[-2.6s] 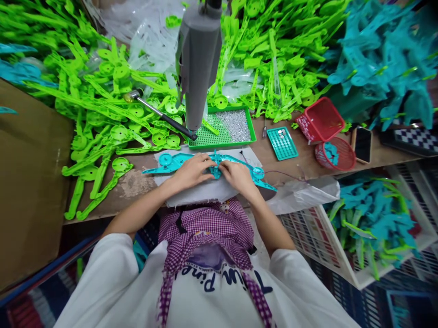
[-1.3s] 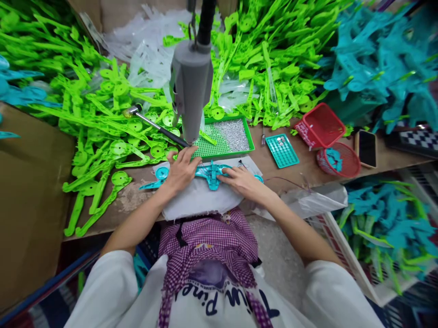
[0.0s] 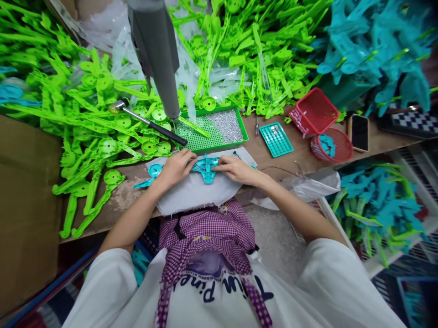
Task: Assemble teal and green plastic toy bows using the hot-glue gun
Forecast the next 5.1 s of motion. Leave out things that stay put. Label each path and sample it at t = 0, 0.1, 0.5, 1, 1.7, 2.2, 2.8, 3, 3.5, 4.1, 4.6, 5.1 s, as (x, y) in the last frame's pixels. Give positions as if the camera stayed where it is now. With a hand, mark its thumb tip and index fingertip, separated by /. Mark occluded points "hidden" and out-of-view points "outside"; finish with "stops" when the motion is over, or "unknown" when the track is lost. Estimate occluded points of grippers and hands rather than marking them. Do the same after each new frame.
teal plastic bow body: (207, 168) (207, 168) (208, 169) (208, 169) (207, 169) (212, 168) (210, 170) (210, 169) (213, 170) (213, 174) (218, 169) (216, 173)
left hand: (196, 160)/(197, 160) (196, 161)/(197, 160) (197, 163)/(198, 162) (196, 162)/(197, 162) (198, 163)/(196, 164) (177, 150)/(172, 150) (160, 191)/(155, 193) (175, 160)/(167, 159) (112, 159)/(102, 167) (108, 164)/(101, 168) (121, 170)/(123, 175) (108, 189)/(104, 192)
right hand: (220, 169)/(209, 172) (221, 170)/(209, 172) (216, 171)/(210, 171) (215, 168)/(211, 173) (213, 169)/(214, 169) (238, 180)/(235, 172) (245, 168)/(243, 161) (248, 161)/(247, 162) (221, 167)/(222, 165) (226, 162)/(227, 166) (238, 159)/(237, 154) (172, 174)/(167, 163)

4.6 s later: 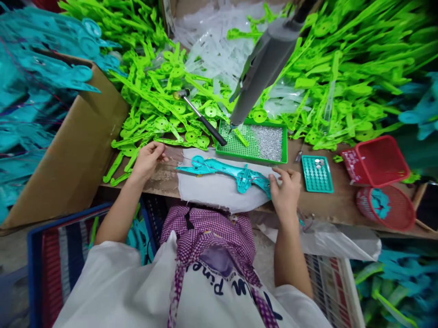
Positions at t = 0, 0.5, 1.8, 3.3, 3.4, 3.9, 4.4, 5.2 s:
teal plastic bow body: (244, 178) (244, 180) (241, 186) (238, 184) (238, 184) (238, 184) (239, 189) (246, 189)
green plastic bow limb: (129, 173) (129, 173) (129, 173) (212, 190) (217, 192) (218, 180) (199, 181) (189, 168)
left hand: (166, 145)/(164, 150) (153, 156)/(148, 157) (131, 184)/(134, 180) (185, 156)/(190, 157) (184, 150)/(188, 154) (183, 179)/(183, 171) (178, 194)/(180, 192) (181, 197)/(183, 194)
right hand: (271, 175)/(270, 170) (206, 165)/(204, 153) (208, 183)/(207, 169) (230, 214)/(226, 209) (238, 214)/(234, 209) (232, 198)/(229, 194) (204, 201)/(199, 185) (198, 188)/(190, 178)

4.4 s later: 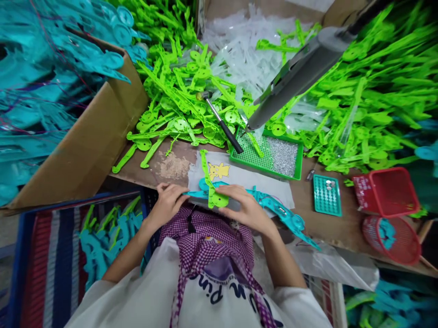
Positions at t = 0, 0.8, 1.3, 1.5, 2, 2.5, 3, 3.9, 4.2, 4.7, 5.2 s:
green plastic bow limb: (210, 183) (199, 168) (198, 167) (199, 168) (199, 169) (199, 169) (199, 169) (198, 168) stops
left hand: (188, 194)/(190, 192) (190, 197)/(192, 195) (189, 197)/(191, 196) (206, 177)/(206, 176) (218, 154)/(211, 153) (210, 150)/(210, 152) (203, 141)/(206, 142) (194, 150)/(199, 144) (195, 150)/(198, 144) stops
right hand: (216, 205)/(212, 188) (208, 190)/(201, 179) (209, 204)/(207, 190) (217, 184)/(212, 181) (239, 154)/(237, 162) (206, 149)/(212, 129) (205, 149)/(208, 153) (196, 151)/(198, 153) (196, 150)/(199, 153) (197, 150)/(199, 153) (193, 162)/(191, 160)

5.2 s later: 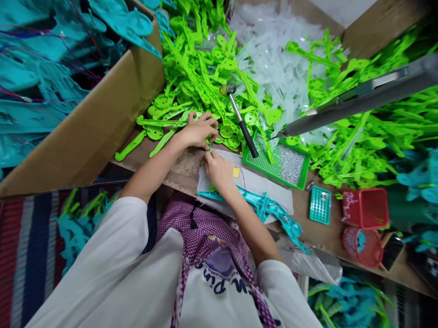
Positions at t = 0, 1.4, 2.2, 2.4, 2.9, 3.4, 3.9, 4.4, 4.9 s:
left hand: (208, 147)/(211, 144) (212, 149)/(212, 144) (212, 148)/(212, 145) (212, 148)/(213, 145) (213, 148)/(216, 144) (208, 159)/(214, 158) (209, 157)/(213, 156) (208, 154)/(212, 157) (208, 154)/(214, 157)
right hand: (206, 159)/(203, 157) (215, 170)/(211, 171) (214, 165)/(216, 172) (213, 167)/(216, 173) (213, 166)/(215, 167) (213, 166)/(213, 168) (214, 166)/(211, 162) (210, 167)/(207, 165) (212, 168)/(208, 165)

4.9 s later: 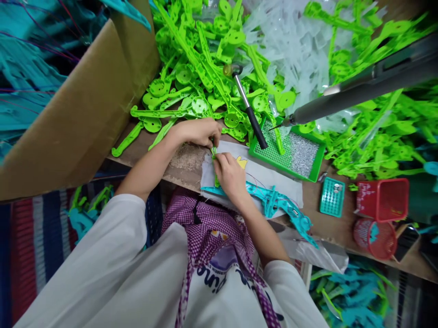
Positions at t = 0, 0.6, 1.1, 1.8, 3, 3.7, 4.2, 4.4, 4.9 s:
left hand: (211, 146)/(217, 149) (211, 150)/(218, 149) (214, 155)/(216, 152) (215, 154)/(217, 151) (213, 154)/(215, 151) (213, 153)/(215, 151) (214, 161)/(217, 159) (214, 160)/(222, 145) (218, 162)/(215, 143)
right hand: (215, 161)/(211, 158) (215, 163)/(210, 158) (216, 160)/(215, 161) (218, 167)/(212, 168) (218, 161)/(217, 164) (217, 171)/(213, 168) (217, 171)/(212, 168) (218, 172)/(212, 168) (219, 174)/(211, 165)

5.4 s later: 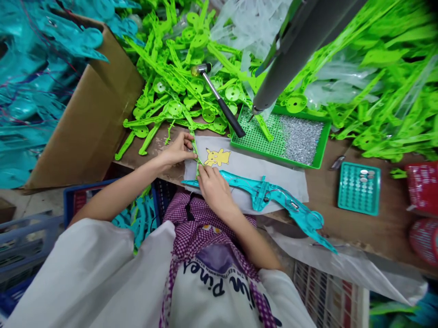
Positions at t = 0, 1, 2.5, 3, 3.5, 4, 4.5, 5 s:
left hand: (198, 158)/(192, 140) (197, 158)/(192, 140) (202, 171)/(210, 175) (204, 172)/(208, 177) (209, 175)/(221, 178) (210, 176)/(219, 180) stops
right hand: (199, 178)/(196, 167) (205, 176)/(201, 170) (216, 180)/(215, 178) (226, 178)/(225, 179) (226, 178)/(225, 178) (229, 177)/(229, 180) (243, 178)/(242, 182) (242, 178)/(242, 183)

